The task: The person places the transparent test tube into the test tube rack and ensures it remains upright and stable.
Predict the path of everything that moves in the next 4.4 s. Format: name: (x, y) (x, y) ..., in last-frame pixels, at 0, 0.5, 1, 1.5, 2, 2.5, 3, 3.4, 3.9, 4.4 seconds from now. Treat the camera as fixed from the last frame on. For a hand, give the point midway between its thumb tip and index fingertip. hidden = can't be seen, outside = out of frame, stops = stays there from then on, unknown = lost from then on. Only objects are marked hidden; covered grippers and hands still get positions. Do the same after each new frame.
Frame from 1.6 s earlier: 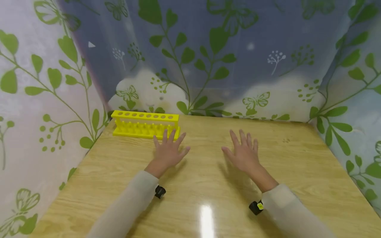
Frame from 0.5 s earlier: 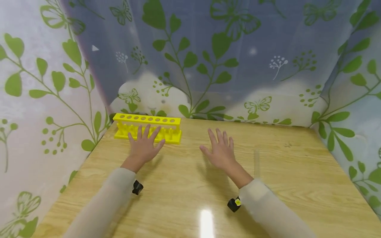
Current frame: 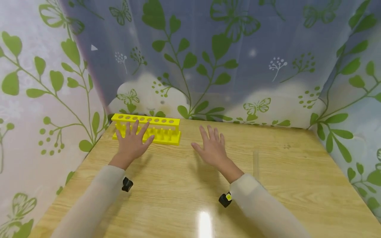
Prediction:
left hand: (153, 129) (141, 128) (133, 124) unknown

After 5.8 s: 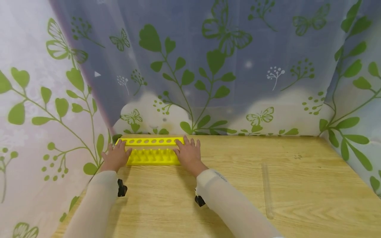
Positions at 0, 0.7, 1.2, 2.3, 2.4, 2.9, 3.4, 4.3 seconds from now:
yellow test tube rack: (151, 151) (152, 153) (152, 153) (152, 154) (152, 154) (153, 155) (155, 155) (158, 158)

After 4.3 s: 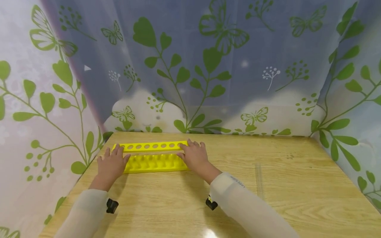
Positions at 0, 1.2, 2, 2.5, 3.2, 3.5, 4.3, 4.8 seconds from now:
yellow test tube rack: (151, 157) (157, 159) (160, 161) (163, 162) (166, 163) (167, 163) (171, 165) (173, 166)
left hand: (130, 150) (132, 152) (134, 154) (136, 156) (139, 157) (140, 158) (143, 158) (146, 160)
right hand: (178, 148) (182, 150) (185, 152) (187, 153) (191, 154) (192, 155) (195, 157) (197, 158)

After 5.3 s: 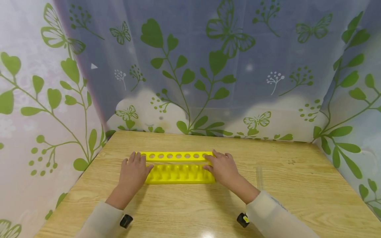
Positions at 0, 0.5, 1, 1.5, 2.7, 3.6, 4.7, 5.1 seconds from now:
yellow test tube rack: (178, 167) (181, 168) (182, 169) (184, 169) (187, 171) (194, 175) (203, 178) (206, 179)
left hand: (150, 160) (153, 161) (154, 162) (155, 163) (158, 164) (164, 167) (172, 169) (175, 170)
right hand: (203, 160) (205, 161) (207, 162) (209, 162) (212, 164) (220, 168) (230, 171) (232, 173)

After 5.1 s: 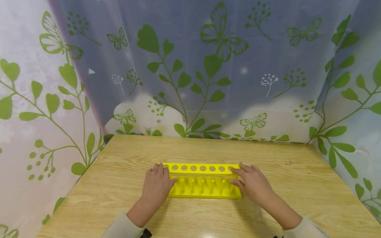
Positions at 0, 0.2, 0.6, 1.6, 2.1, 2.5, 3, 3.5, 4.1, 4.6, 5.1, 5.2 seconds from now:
left hand: (172, 172) (173, 172) (174, 173) (177, 172) (177, 171) (179, 167) (183, 166) stops
right hand: (229, 174) (230, 174) (232, 175) (234, 175) (234, 169) (243, 161) (252, 160) (254, 166) (255, 172) stops

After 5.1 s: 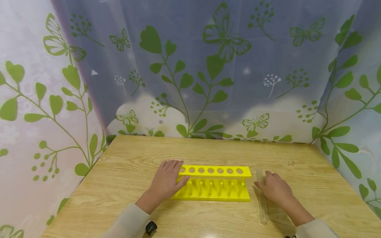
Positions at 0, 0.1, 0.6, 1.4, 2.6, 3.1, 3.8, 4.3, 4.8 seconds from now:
transparent test tube: (261, 196) (261, 196) (261, 196) (261, 196) (261, 196) (262, 197) (264, 197) (261, 187) (261, 175)
right hand: (257, 175) (257, 175) (257, 175) (256, 181) (254, 179) (254, 181) (254, 175) (253, 166) (258, 153)

